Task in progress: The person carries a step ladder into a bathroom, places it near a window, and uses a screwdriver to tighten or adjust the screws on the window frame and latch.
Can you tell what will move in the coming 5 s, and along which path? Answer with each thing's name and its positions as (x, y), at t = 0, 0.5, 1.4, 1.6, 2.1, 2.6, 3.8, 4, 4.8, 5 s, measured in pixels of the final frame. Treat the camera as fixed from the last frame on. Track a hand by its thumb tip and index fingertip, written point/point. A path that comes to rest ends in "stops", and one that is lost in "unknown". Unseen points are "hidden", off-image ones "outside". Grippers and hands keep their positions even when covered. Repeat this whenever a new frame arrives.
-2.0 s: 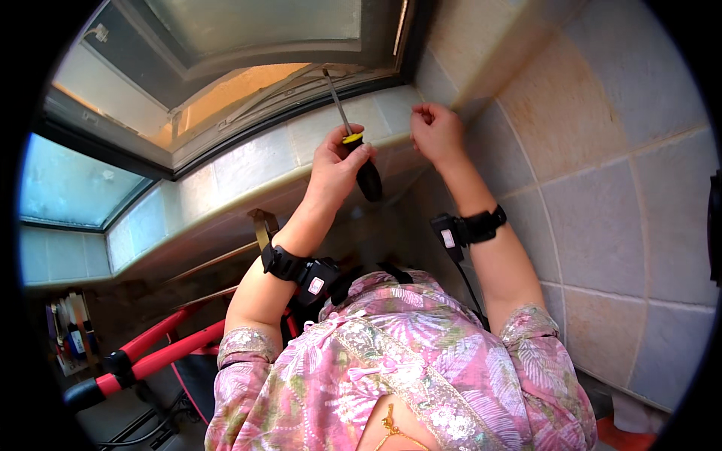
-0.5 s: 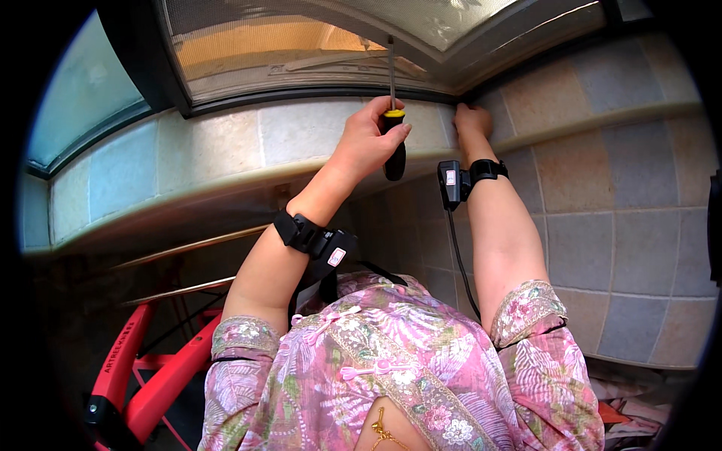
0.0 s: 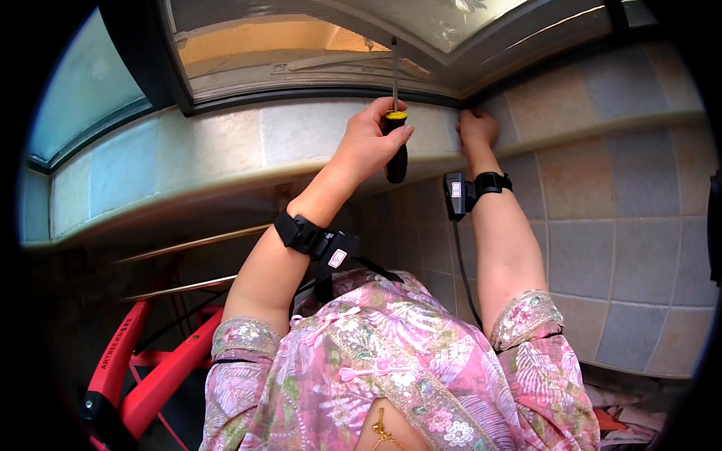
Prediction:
black and yellow screwdriver: (396, 117) (394, 115) (382, 118) (385, 116) (374, 118) (293, 122) (117, 273) (112, 289) (147, 438) outside
red step ladder with black treads: (164, 378) (164, 378) (164, 378) (164, 378) (164, 378) (164, 378) (224, 412) outside outside outside
left hand: (408, 129)/(403, 110) (409, 128)/(402, 109) (399, 125)/(393, 109) (401, 127)/(395, 112) (401, 111)/(390, 117) (313, 99)/(298, 107) unknown
right hand: (467, 112)/(463, 117) (464, 110)/(463, 114) (469, 108)/(467, 106) (472, 109)/(469, 106) (465, 106)/(463, 103) (335, 172)/(325, 160) (136, 291)/(130, 303) (150, 325)/(127, 308) outside/(178, 443) outside

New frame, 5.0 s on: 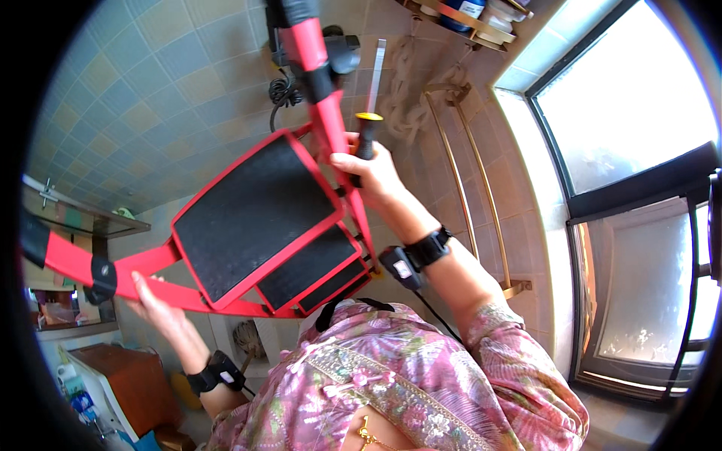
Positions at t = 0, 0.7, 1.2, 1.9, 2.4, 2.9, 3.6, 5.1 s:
black and yellow screwdriver: (368, 121) (440, 164) (540, 233) (544, 233) (542, 228) (543, 228) (543, 230) (545, 223)
red step ladder with black treads: (262, 225) (261, 204) stops
left hand: (132, 272)/(122, 271) (126, 279)/(124, 271) (526, 251)/(525, 223) (535, 242)/(534, 225) (532, 238)/(532, 222) (535, 239)/(534, 222) (535, 242)/(534, 223) (541, 217)/(532, 217)
right hand: (332, 160)/(334, 139) (441, 178)/(427, 181) (530, 235)/(519, 229) (542, 234)/(529, 233) (540, 230)/(527, 229) (541, 231)/(529, 230) (544, 231)/(529, 233) (545, 226)/(533, 223)

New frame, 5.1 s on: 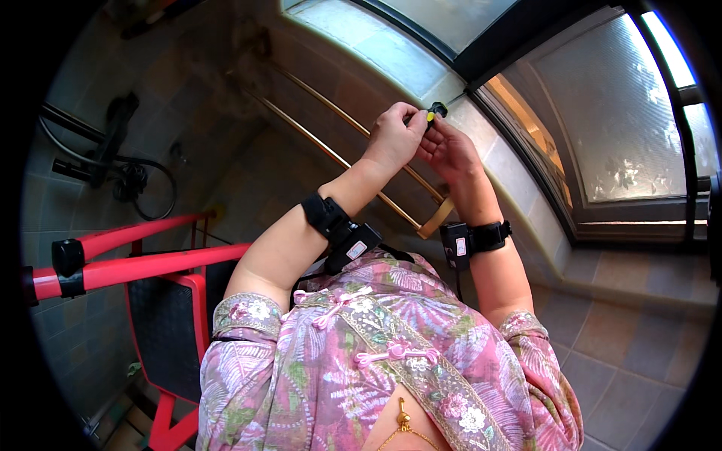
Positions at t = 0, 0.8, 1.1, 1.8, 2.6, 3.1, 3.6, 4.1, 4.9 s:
black and yellow screwdriver: (437, 112) (442, 120) (437, 119) (449, 123) (439, 134) (506, 166) (527, 202) (524, 202) (463, 149)
left hand: (425, 111)/(417, 116) (432, 119)/(427, 140) (432, 134)/(428, 134) (438, 123)/(444, 138) (432, 155)/(434, 130) (462, 101)/(456, 84) (492, 77)/(475, 67) (495, 79)/(478, 71) (452, 153)/(437, 175)
right hand: (440, 114)/(424, 119) (453, 113)/(434, 114) (452, 115)/(426, 116) (460, 118)/(439, 117) (444, 119)/(425, 126) (490, 166)/(492, 161) (516, 196)/(513, 197) (514, 195)/(510, 197) (466, 143)/(449, 148)

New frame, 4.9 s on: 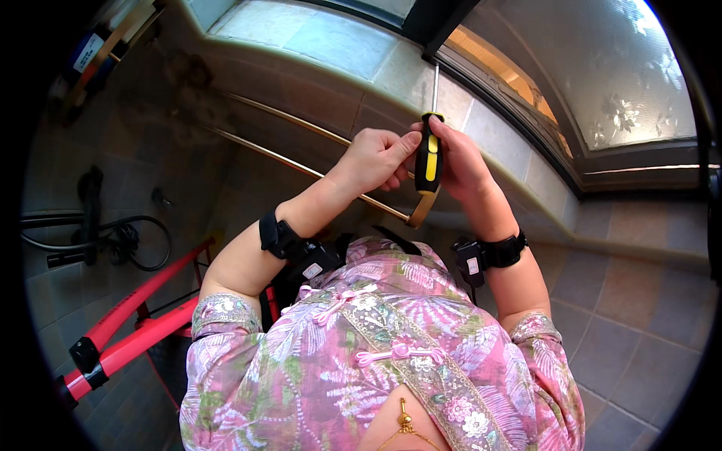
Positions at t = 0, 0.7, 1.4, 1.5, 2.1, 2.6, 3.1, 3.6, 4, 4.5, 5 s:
black and yellow screwdriver: (432, 126) (420, 107) (410, 104) (410, 103) (410, 105) (414, 100) (410, 97) (403, 93) (402, 95) (401, 95) (403, 103)
left hand: (418, 136)/(409, 163) (415, 138)/(420, 154) (410, 136)/(408, 145) (408, 135)/(407, 144) (415, 145)/(394, 109) (406, 123)/(407, 125) (396, 116)/(414, 126) (404, 115)/(397, 114) (383, 110)/(376, 106) (378, 106)/(390, 122) (391, 122)/(389, 108)
right hand: (435, 119)/(416, 128) (427, 97)/(404, 107) (419, 100)/(395, 106) (420, 100)/(395, 105) (413, 96)/(403, 111) (423, 97)/(402, 104) (432, 85)/(398, 90) (428, 90)/(401, 101) (414, 100)/(396, 104) stops

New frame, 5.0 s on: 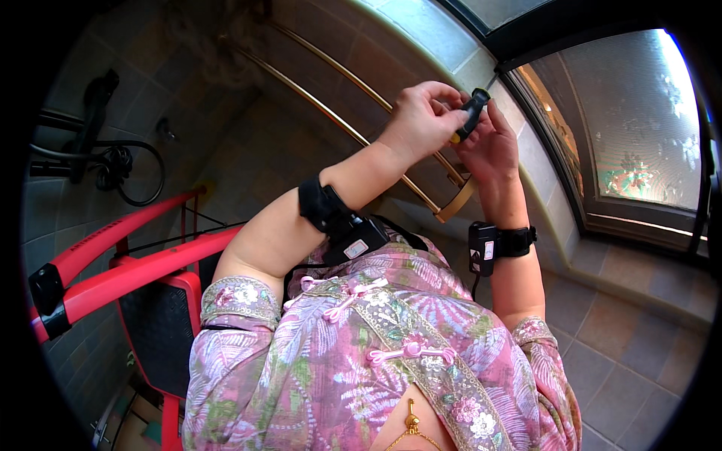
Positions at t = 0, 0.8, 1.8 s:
left hand: (468, 115)/(465, 102) (450, 100)/(442, 110) (457, 95)/(440, 113)

